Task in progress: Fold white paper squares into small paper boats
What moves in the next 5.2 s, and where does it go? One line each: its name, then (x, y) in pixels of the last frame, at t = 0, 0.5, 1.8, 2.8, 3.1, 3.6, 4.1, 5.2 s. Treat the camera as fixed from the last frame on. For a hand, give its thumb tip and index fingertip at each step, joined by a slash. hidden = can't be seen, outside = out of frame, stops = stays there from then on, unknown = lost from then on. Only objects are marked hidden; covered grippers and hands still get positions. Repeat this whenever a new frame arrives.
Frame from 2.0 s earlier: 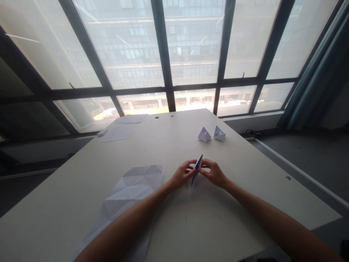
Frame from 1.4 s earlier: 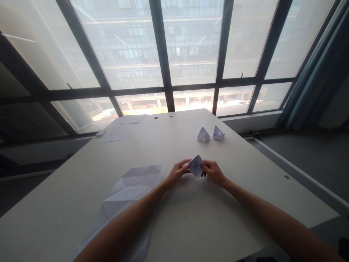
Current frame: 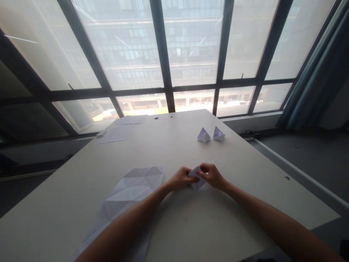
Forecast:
white folded paper boat: (197, 178) (199, 175) (195, 168) (197, 174) (197, 174) (196, 176) (193, 169) (196, 176)
left hand: (200, 180)/(195, 183) (200, 181)/(198, 180) (196, 168)/(196, 172) (198, 175)/(196, 179) (198, 176)/(196, 179) (198, 175)/(195, 179) (194, 167)/(194, 173) (197, 171)/(192, 179)
right hand: (197, 171)/(200, 175) (202, 165)/(205, 172) (196, 172)/(199, 176) (201, 165)/(206, 174) (201, 166)/(206, 174) (197, 170)/(202, 176) stops

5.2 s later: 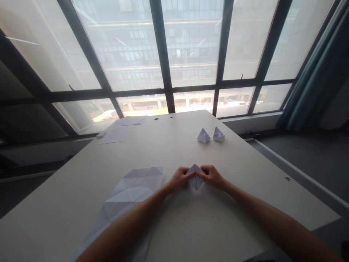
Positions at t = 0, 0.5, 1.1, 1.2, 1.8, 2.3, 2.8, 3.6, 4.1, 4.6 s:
white folded paper boat: (196, 177) (197, 183) (196, 186) (195, 186) (196, 185) (196, 178) (199, 168) (198, 161) (189, 158) (187, 160)
left hand: (197, 172)/(193, 179) (198, 174)/(195, 178) (198, 175)/(195, 179) (198, 175)/(195, 179) (196, 173)/(194, 178) (192, 167)/(192, 172) (186, 161)/(188, 165) (182, 158)/(183, 162) (187, 162)/(188, 161) (187, 163)/(190, 162)
right hand: (197, 173)/(203, 177) (198, 171)/(205, 177) (198, 175)/(205, 180) (198, 176)/(205, 181) (199, 175)/(206, 180) (203, 168)/(210, 174) (211, 157)/(215, 166) (216, 153)/(215, 162) (205, 160)/(203, 165) (197, 174)/(198, 177)

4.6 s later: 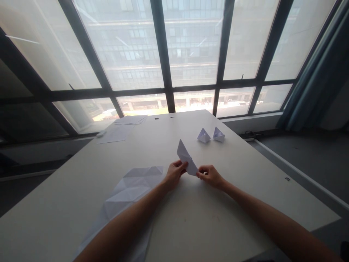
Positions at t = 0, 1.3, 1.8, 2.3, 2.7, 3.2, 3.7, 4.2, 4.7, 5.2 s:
white folded paper boat: (187, 159) (196, 173) (194, 173) (195, 177) (193, 168) (194, 171) (193, 171) (196, 176) (196, 184) (198, 174)
left hand: (187, 163)/(190, 161) (196, 172)/(196, 175) (195, 172)/(196, 172) (190, 165)/(192, 170) (196, 171)/(196, 174) (187, 161)/(188, 166) (196, 172)/(194, 176) (198, 172)/(196, 177) (192, 166)/(193, 169) (194, 168)/(196, 172)
right hand: (197, 173)/(198, 177) (195, 176)/(203, 181) (196, 175)/(203, 180) (196, 176)/(203, 182) (195, 177)/(199, 181) (196, 180)/(202, 183) (194, 175)/(198, 181) (198, 170)/(200, 176) (197, 178)/(204, 183) (199, 169)/(203, 176)

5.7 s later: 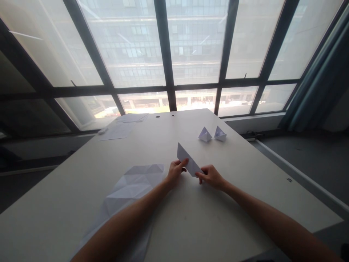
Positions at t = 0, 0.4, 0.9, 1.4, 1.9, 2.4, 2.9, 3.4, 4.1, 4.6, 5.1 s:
white folded paper boat: (190, 162) (192, 165) (192, 164) (186, 159) (190, 164) (199, 170) (200, 170) (198, 170) (196, 170) (197, 175) (196, 171)
left hand: (188, 160)/(190, 163) (192, 163)/(192, 170) (194, 164)/(191, 173) (183, 157)/(184, 162) (188, 160)/(188, 166) (197, 168)/(194, 156) (199, 172)/(197, 158) (199, 173)/(199, 158) (196, 169)/(198, 166) (197, 167)/(198, 171) (195, 167)/(196, 169)
right hand: (196, 174)/(199, 181) (196, 176)/(199, 180) (195, 178)/(196, 182) (197, 170)/(196, 178) (203, 162)/(199, 171) (201, 166)/(203, 174) (197, 168)/(200, 173) (197, 169)/(199, 174) (201, 165)/(204, 173) (199, 169)/(201, 175) (202, 169)/(204, 174)

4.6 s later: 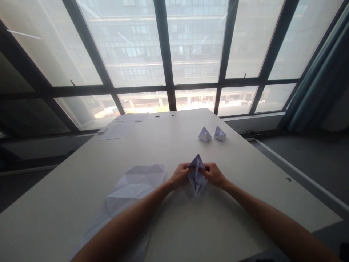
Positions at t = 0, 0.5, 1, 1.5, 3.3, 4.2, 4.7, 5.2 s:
white folded paper boat: (197, 175) (196, 171) (196, 171) (197, 169) (196, 168) (197, 168) (196, 165) (194, 164)
left hand: (197, 166)/(198, 171) (194, 167)/(196, 168) (192, 171)/(195, 167) (193, 171)/(196, 166) (191, 170)/(194, 164) (192, 170)/(195, 163) (191, 169)/(193, 162) (190, 167)/(192, 160)
right hand: (199, 169)/(201, 174) (202, 168)/(204, 174) (201, 169)/(203, 174) (202, 168)/(204, 174) (200, 168)/(200, 170) (204, 169)/(198, 161) (200, 161)/(201, 165) (197, 160)/(200, 164)

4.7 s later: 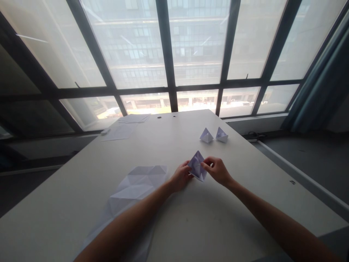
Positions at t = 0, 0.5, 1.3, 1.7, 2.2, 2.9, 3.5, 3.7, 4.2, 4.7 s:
white folded paper boat: (197, 167) (196, 165) (194, 137) (193, 138) stops
creased white paper sheet: (131, 207) (131, 207) (131, 207) (131, 207) (131, 207) (166, 195) (185, 189) stops
left hand: (193, 170)/(195, 163) (192, 168)/(194, 161) (180, 158)/(180, 155) (180, 159)/(180, 155) (185, 160)/(188, 160) (163, 184)/(165, 170) (173, 195)/(175, 168) (174, 195)/(176, 169) (175, 192)/(176, 170) (173, 188)/(176, 171)
right hand: (202, 163)/(203, 167) (199, 161)/(201, 165) (195, 135)/(197, 133) (195, 135)/(197, 133) (193, 146)/(194, 150) (186, 192)/(182, 172) (196, 191)/(193, 170) (197, 191)/(193, 170) (197, 188)/(193, 171) unknown

